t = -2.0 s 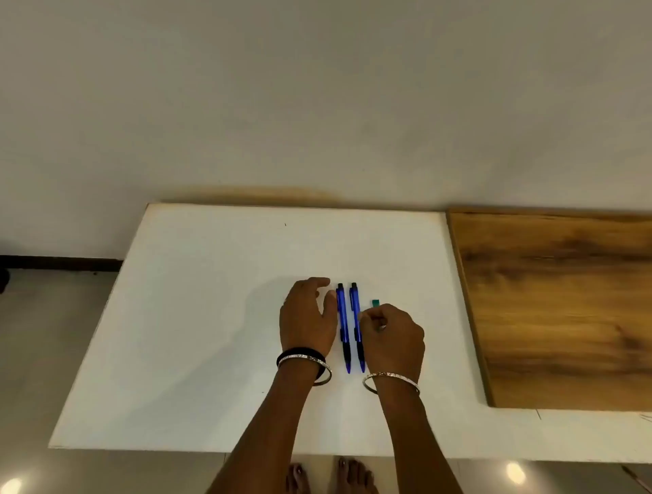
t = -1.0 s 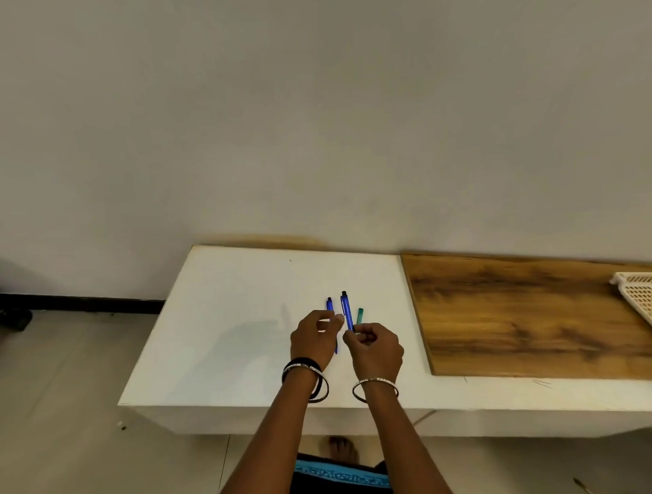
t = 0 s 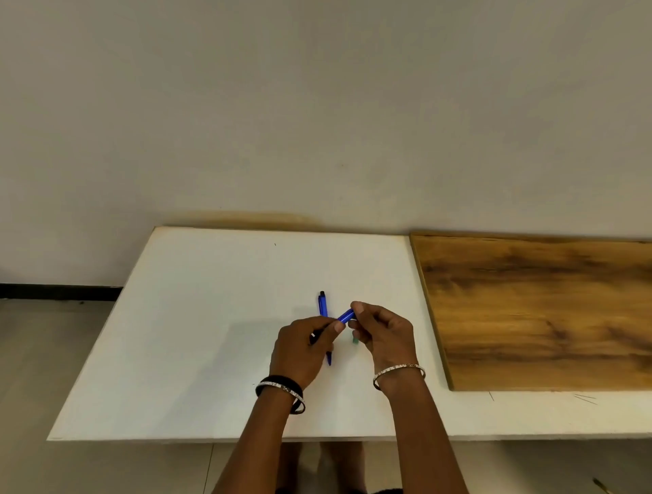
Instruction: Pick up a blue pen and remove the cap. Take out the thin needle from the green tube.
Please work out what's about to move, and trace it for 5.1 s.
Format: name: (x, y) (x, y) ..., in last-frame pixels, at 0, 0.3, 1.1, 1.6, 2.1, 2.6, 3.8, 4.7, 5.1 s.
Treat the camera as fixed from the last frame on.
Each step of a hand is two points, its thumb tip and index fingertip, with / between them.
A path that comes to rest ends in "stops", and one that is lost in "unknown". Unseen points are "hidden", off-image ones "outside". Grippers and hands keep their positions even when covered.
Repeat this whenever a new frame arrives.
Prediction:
blue pen: (332, 325) (329, 320) (308, 299) (312, 305) stops
translucent green tube: (356, 337) (356, 337) (356, 337) (356, 337) (356, 337) (356, 337) (362, 335) (341, 297) (341, 300)
small green tube cap: hidden hidden hidden hidden hidden hidden (359, 315) (351, 289) (366, 284)
small grey pen plug: hidden hidden (330, 280) (337, 291) hidden hidden (351, 306) stops
left hand: (338, 321)/(341, 325) (335, 312)/(339, 317) (314, 292)/(317, 293) (320, 300)/(320, 301) (323, 302)/(324, 300) (318, 296)/(321, 301) (319, 296)/(321, 298) (342, 298)/(338, 300) (339, 303)/(334, 306)
right hand: (355, 308)/(353, 307) (355, 303)/(354, 301) (349, 304)/(352, 299) (348, 293)/(354, 284) (344, 291)/(343, 291) (356, 297)/(356, 293) (353, 317)/(368, 315) (352, 286)/(351, 285) (366, 285)/(366, 284)

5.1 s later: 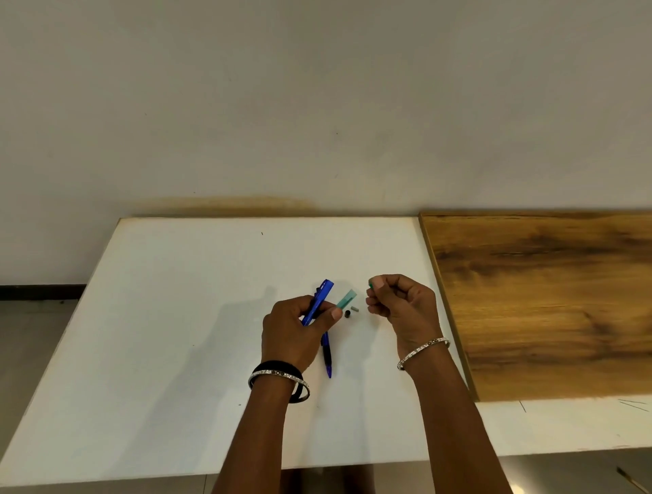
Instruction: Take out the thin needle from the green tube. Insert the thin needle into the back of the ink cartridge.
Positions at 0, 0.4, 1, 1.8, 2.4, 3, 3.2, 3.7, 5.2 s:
blue pen: (311, 311) (312, 309) (317, 311) (303, 299) (309, 308) (320, 314) (323, 318) (335, 334) (342, 312)
translucent green tube: (341, 305) (340, 301) (343, 307) (338, 298) (342, 300) (348, 308) (352, 311) (357, 331) (358, 345)
small green tube cap: (371, 282) hidden hidden hidden hidden hidden hidden (382, 316) (382, 316)
thin dark needle: hidden hidden hidden hidden hidden (368, 290) (374, 290) (386, 296) (378, 284)
left hand: (340, 306)/(333, 308) (339, 302)/(334, 305) (342, 307)/(338, 306) (331, 290)/(328, 290) (332, 297)/(330, 304) (342, 305)/(338, 308) (347, 312)/(339, 311) (358, 333)/(344, 336) (366, 301)/(360, 299)
right hand: (372, 282)/(371, 281) (372, 305)/(380, 312) (359, 294)/(355, 294) (357, 301)/(350, 296) (363, 291)/(357, 289) (378, 279)/(371, 281) (383, 278)/(376, 280) (412, 278)/(406, 282) (392, 268)/(387, 272)

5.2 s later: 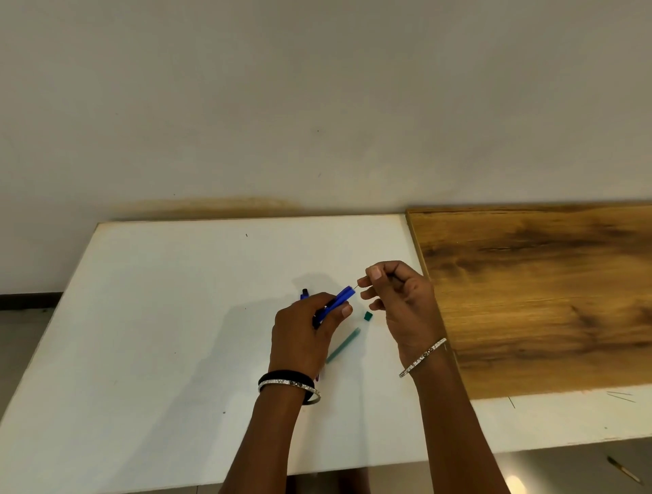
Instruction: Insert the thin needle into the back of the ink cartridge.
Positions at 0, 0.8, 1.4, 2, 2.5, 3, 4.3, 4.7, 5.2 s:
blue pen: (323, 314) (301, 305) (295, 304) (293, 310) (295, 313) (302, 315) (302, 312) (302, 314) (349, 293)
small black pen cap: (330, 315) (330, 315) (330, 315) (330, 315) (330, 315) (330, 315) (328, 293) (328, 296) (381, 294)
small grey pen plug: (337, 310) (337, 310) (340, 310) (315, 287) (316, 294) (322, 294) hidden hidden hidden
left hand: (347, 302)/(342, 299) (321, 287)/(322, 301) (313, 286)/(316, 294) (310, 298)/(304, 292) (308, 303)/(301, 293) (318, 304)/(309, 298) (315, 301)/(309, 297) (317, 303)/(315, 302) (327, 303)/(334, 307)
right hand: (372, 268)/(368, 271) (359, 305)/(363, 300) (343, 302)/(345, 295) (326, 286)/(323, 278) (327, 295)/(322, 287) (331, 295)/(331, 284) (334, 290)/(326, 282) (333, 295)/(323, 286) (384, 262)/(367, 265)

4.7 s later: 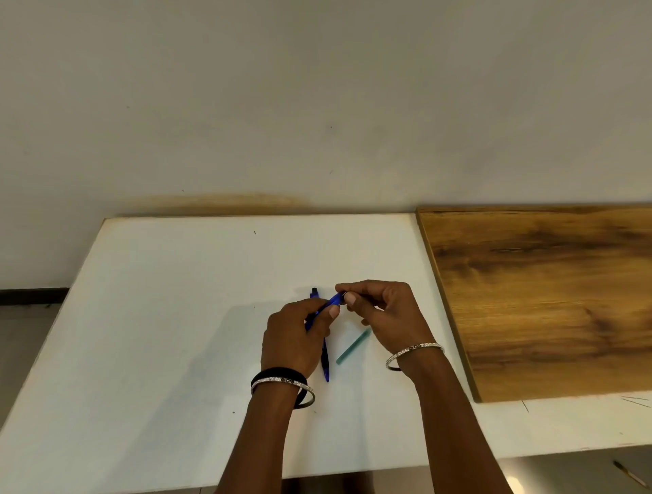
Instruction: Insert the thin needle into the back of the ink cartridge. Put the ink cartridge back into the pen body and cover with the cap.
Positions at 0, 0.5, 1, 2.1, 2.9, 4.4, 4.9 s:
blue pen: (317, 313) (368, 292) (417, 312) (424, 307) (429, 306) (396, 285) (350, 302)
blue pen: (324, 344) (324, 344) (324, 344) (324, 344) (324, 344) (324, 344) (305, 320)
small black pen cap: (344, 295) (399, 294) (458, 292) (471, 291) (479, 294) (425, 265) (343, 265)
small black pen cap: (314, 290) (314, 290) (314, 290) (314, 290) (314, 290) (314, 290) (300, 277)
left hand: (332, 302)/(329, 301) (343, 302)/(349, 307) (366, 336)/(375, 324) (361, 320)/(372, 317) (358, 325)/(367, 321) (327, 319)/(307, 325) (315, 308)/(308, 324)
right hand: (349, 295)/(339, 285) (401, 261)/(384, 264) (448, 276)/(443, 285) (456, 271)/(457, 276) (463, 275)/(464, 278) (406, 264)/(394, 265) (347, 287)/(345, 287)

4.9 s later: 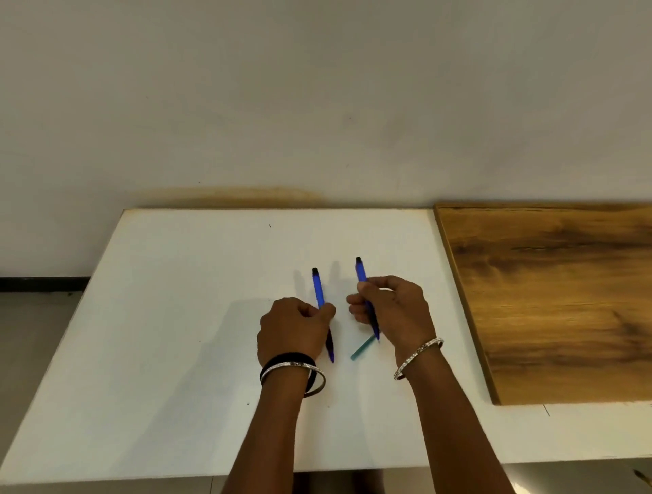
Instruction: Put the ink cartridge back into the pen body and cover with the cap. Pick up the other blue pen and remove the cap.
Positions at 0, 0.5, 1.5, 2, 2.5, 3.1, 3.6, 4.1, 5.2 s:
blue pen: (368, 297) (325, 317) (318, 288) stops
blue pen: (323, 314) (295, 281) (318, 306) (328, 306) (339, 310) (336, 314) (335, 316) (352, 330) (335, 301)
translucent green tube: (365, 346) (365, 346) (365, 346) (365, 346) (365, 346) (365, 346) (365, 346) (376, 333) (361, 298)
small black pen cap: (359, 260) (329, 275) (313, 274) stops
small black pen cap: (315, 271) (314, 253) hidden hidden hidden (372, 293) stops
small grey pen plug: hidden hidden hidden (347, 288) (350, 287) (363, 295) (375, 301) (375, 301) hidden
left hand: (329, 302)/(322, 319) (300, 288)/(302, 280) (345, 296)/(345, 292) (343, 296)/(345, 292) (350, 294)/(347, 294) (353, 302)/(352, 299) (359, 305)/(348, 301) (374, 331)/(358, 324) (361, 294)/(353, 292)
right hand: (363, 282)/(361, 283) (322, 301)/(337, 314) (346, 289)/(345, 287) (382, 289)/(384, 287) (371, 291)/(379, 294) (389, 281)/(386, 282) (387, 286)/(391, 275) (383, 311)/(385, 316) (383, 301)/(375, 294)

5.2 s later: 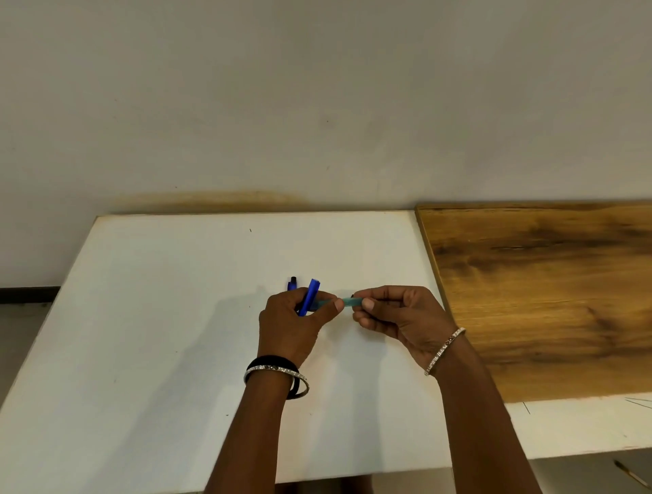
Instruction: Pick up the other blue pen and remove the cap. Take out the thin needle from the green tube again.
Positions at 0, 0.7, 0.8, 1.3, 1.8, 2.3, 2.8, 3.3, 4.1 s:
blue pen: (305, 309) (308, 315) (310, 313) (309, 305) (307, 311) (316, 309) (318, 306) (311, 307) (314, 320)
left hand: (343, 298)/(335, 296) (345, 304)/(337, 301) (345, 303)/(338, 298) (341, 291)/(335, 291) (339, 296)/(334, 298) (345, 294)/(332, 296) (343, 293)/(333, 292) (336, 293)/(328, 298) (343, 304)/(338, 309)
right hand: (364, 304)/(357, 297) (367, 298)/(361, 293) (366, 301)/(359, 294) (362, 307)/(355, 303) (367, 301)/(361, 300) (363, 308)/(354, 301) (361, 310)/(353, 304) (364, 302)/(357, 300) (368, 281)/(365, 288)

